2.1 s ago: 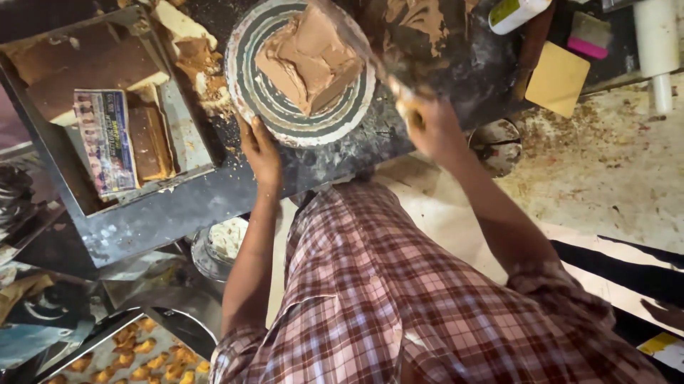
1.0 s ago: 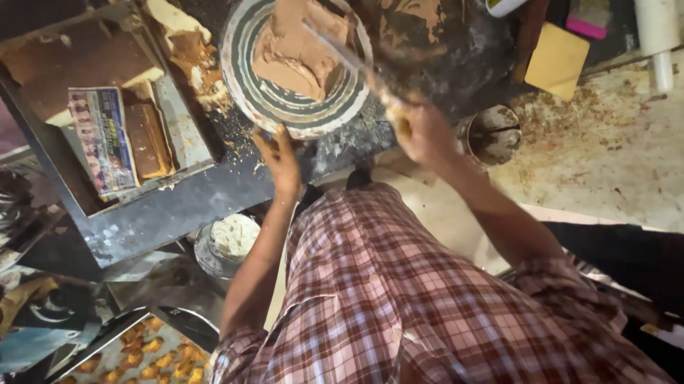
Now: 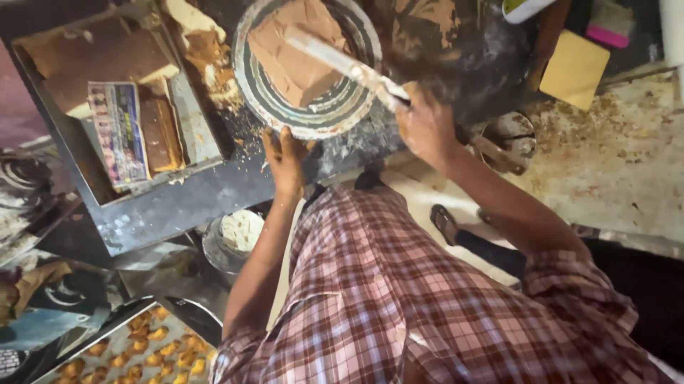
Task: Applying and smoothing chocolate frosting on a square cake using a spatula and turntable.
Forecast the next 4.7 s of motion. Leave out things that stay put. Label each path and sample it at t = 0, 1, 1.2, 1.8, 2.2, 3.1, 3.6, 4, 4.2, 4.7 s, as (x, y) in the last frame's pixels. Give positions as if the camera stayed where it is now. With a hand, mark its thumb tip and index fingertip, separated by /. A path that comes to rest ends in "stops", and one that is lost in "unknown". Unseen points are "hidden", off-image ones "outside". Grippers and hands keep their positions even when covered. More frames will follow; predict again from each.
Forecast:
long frosting knife with wooden handle: (398, 96) (378, 92) (374, 124) (371, 113) (379, 101) (406, 88) (410, 123) (383, 125) (388, 100) (403, 99)
round striped cake turntable: (307, 63) (307, 67) (310, 63) (312, 64) (315, 63) (319, 64) (312, 62) (305, 61) (306, 63) (292, 54)
square chocolate-frosted cake: (300, 50) (299, 62) (302, 60) (303, 63) (305, 65) (315, 71) (315, 67) (312, 65) (315, 64) (301, 51)
left hand: (285, 131)/(277, 121) (291, 137)/(288, 134) (289, 135)/(292, 130) (277, 128)/(277, 122) (288, 131)/(286, 127) (301, 136)/(299, 129) (284, 135)/(287, 128) (293, 132)/(297, 134) (273, 130)/(277, 125) (273, 127)/(274, 124)
right hand: (396, 111)/(401, 107) (375, 112)/(379, 109) (383, 138)/(377, 129) (379, 129)/(369, 119) (391, 117)/(383, 110) (419, 98)/(408, 94) (417, 128)/(411, 120) (389, 137)/(380, 126) (386, 113)/(385, 107) (395, 118)/(394, 112)

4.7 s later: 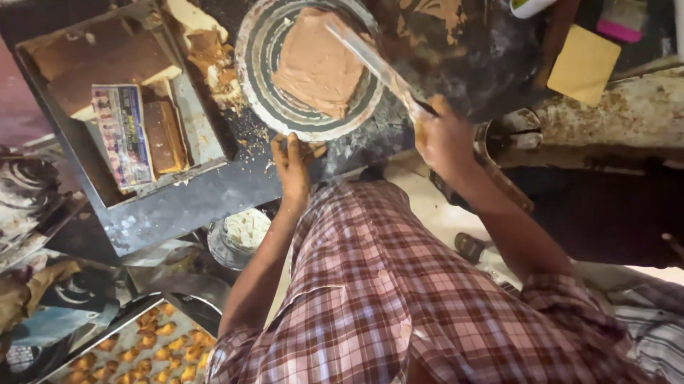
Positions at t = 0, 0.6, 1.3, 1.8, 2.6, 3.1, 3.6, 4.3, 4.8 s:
long frosting knife with wooden handle: (422, 111) (394, 150) (365, 131) (366, 130) (388, 142) (372, 154) (372, 120) (369, 148) (398, 96)
left hand: (293, 137)/(293, 134) (274, 132)/(276, 132) (276, 136)/(278, 133) (276, 135)/(277, 132) stops
right hand: (414, 130)/(414, 124) (403, 164)/(399, 153) (372, 142)/(364, 131) (376, 145)/(369, 134) (392, 158)/(385, 146) (381, 162)/(375, 151) (378, 138)/(371, 125) (374, 162)/(367, 148) (402, 113)/(400, 99)

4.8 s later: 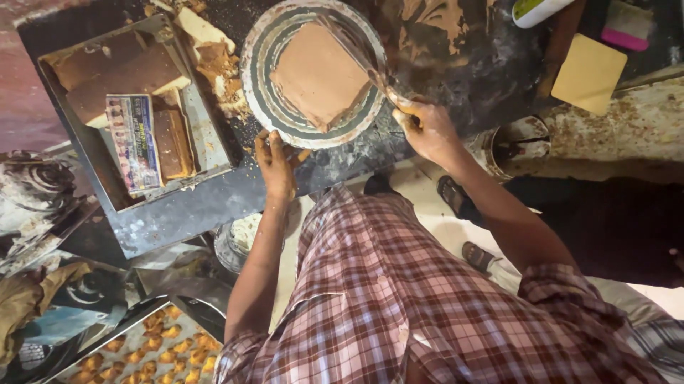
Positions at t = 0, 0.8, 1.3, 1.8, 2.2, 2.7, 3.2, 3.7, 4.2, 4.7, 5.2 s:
long frosting knife with wooden handle: (393, 98) (384, 92) (361, 136) (470, 124) (543, 41) (517, 51) (432, 14) (453, 67) (413, 58) (402, 62) (412, 90)
round striped cake turntable: (314, 74) (317, 75) (320, 74) (319, 73) (339, 65) (339, 65) (339, 65) (319, 71) (308, 73) (303, 73) (301, 73)
square chocolate-frosted cake: (321, 75) (323, 77) (329, 76) (325, 77) (340, 69) (340, 69) (340, 69) (322, 70) (316, 70) stops
left hand: (274, 135)/(275, 130) (277, 136)/(279, 130) (276, 132)/(278, 128) (270, 127)/(268, 120) (482, 121)/(472, 92) (443, 139)/(440, 141) (439, 112)/(429, 94) (283, 130)/(265, 126) (298, 138)/(289, 134) stops
right hand: (397, 115)/(394, 102) (387, 112)/(382, 97) (369, 151)/(361, 131) (477, 137)/(476, 138) (536, 58)/(526, 57) outside (483, 50)/(498, 5) (463, 88)/(451, 75) (419, 67)/(394, 51) (400, 76)/(390, 69) (416, 100)/(411, 95)

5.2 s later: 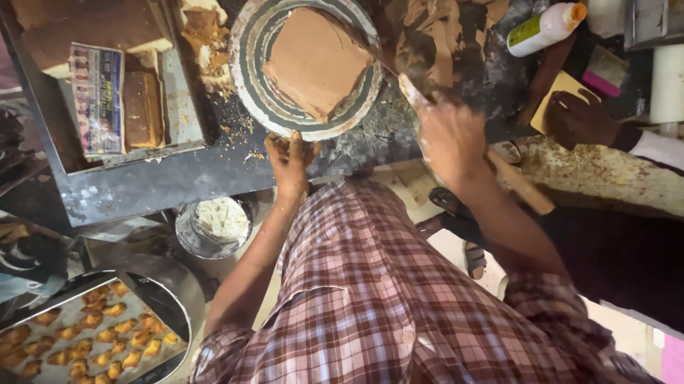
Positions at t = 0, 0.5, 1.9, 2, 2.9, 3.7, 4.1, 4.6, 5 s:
long frosting knife with wooden handle: (425, 107) (436, 117) (446, 57) (467, 62) (431, 56) (437, 78) (439, 95) (465, 84) (473, 90)
round striped cake turntable: (306, 65) (312, 64) (361, 84) (361, 84) (316, 98) (319, 95) (319, 95) (306, 94) (306, 94)
square chocolate-frosted cake: (317, 63) (319, 63) (350, 86) (350, 86) (314, 102) (318, 100) (318, 99) (305, 99) (305, 99)
left hand: (296, 135)/(285, 131) (294, 133)/(281, 125) (417, 158)/(412, 145) (428, 146)/(424, 131) (291, 160)/(281, 147) (295, 158)/(287, 145) (300, 158)/(290, 143) (433, 169)/(421, 142) (410, 170)/(405, 169)
right hand: (428, 118)/(423, 112) (446, 140)/(443, 131) (507, 78)/(520, 49) (470, 90)/(485, 50) (408, 64)/(406, 62) (417, 81)/(414, 78) (452, 104)/(434, 91) (464, 99)/(459, 99) (538, 56)/(533, 37)

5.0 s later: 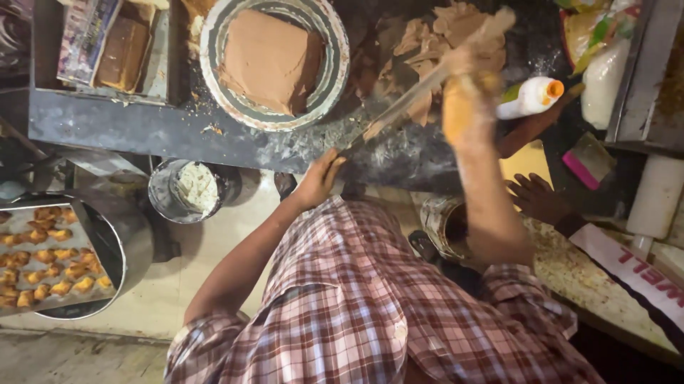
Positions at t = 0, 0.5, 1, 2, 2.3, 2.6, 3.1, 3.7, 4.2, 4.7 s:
long frosting knife with wooden handle: (411, 96) (361, 79) (350, 91) (301, 128) (319, 131) (331, 152) (385, 115) (381, 100) (344, 106) (338, 114)
round striped cake turntable: (275, 58) (275, 58) (275, 58) (262, 65) (258, 64) (259, 60) (258, 57) (258, 57) (258, 57) (257, 67)
left hand: (342, 161)/(338, 160) (311, 156)/(316, 160) (190, 124)/(193, 124) (243, 133)/(246, 124) (236, 131)/(240, 123) (223, 127)/(233, 125) (356, 167)/(359, 157) (308, 163)/(307, 164) (315, 148)/(321, 160) (207, 129)/(224, 124)
right hand: (468, 74)/(469, 55) (401, 109)/(399, 115) (346, 116)/(344, 100) (283, 133)/(282, 120) (320, 143)/(310, 133) (330, 165)/(335, 163) (382, 127)/(379, 123) (429, 101)/(434, 83) (342, 117)/(344, 96) (316, 121)/(301, 105)

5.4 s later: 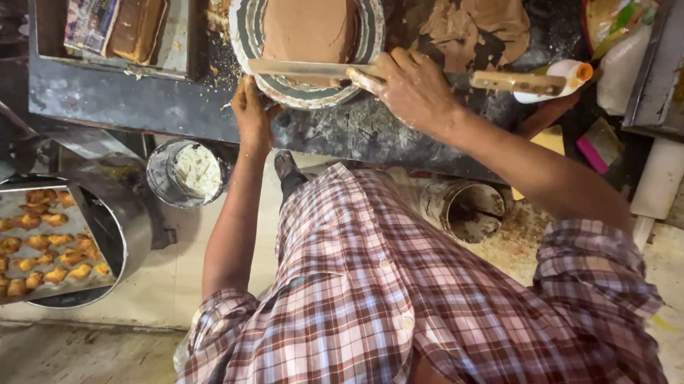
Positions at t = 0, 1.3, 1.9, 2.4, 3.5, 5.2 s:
long frosting knife with wooden handle: (404, 76) (496, 81) (443, 56) (472, 78) (464, 15) hidden
round striped cake turntable: (307, 33) (369, 21) (369, 21) (369, 21) (314, 29) (311, 30)
square chocolate-frosted cake: (309, 30) (367, 26) (367, 26) (367, 26) (307, 18) (314, 13)
left hand: (248, 78)/(263, 73) (417, 138)/(410, 144) (405, 111)/(399, 111) (386, 123)/(387, 118) (261, 78)/(252, 63) (267, 66)/(250, 45)
right hand: (385, 79)/(356, 73) (534, 69)/(541, 70) (500, 91)/(518, 70) (465, 83)/(470, 72) (463, 14)/outside unknown

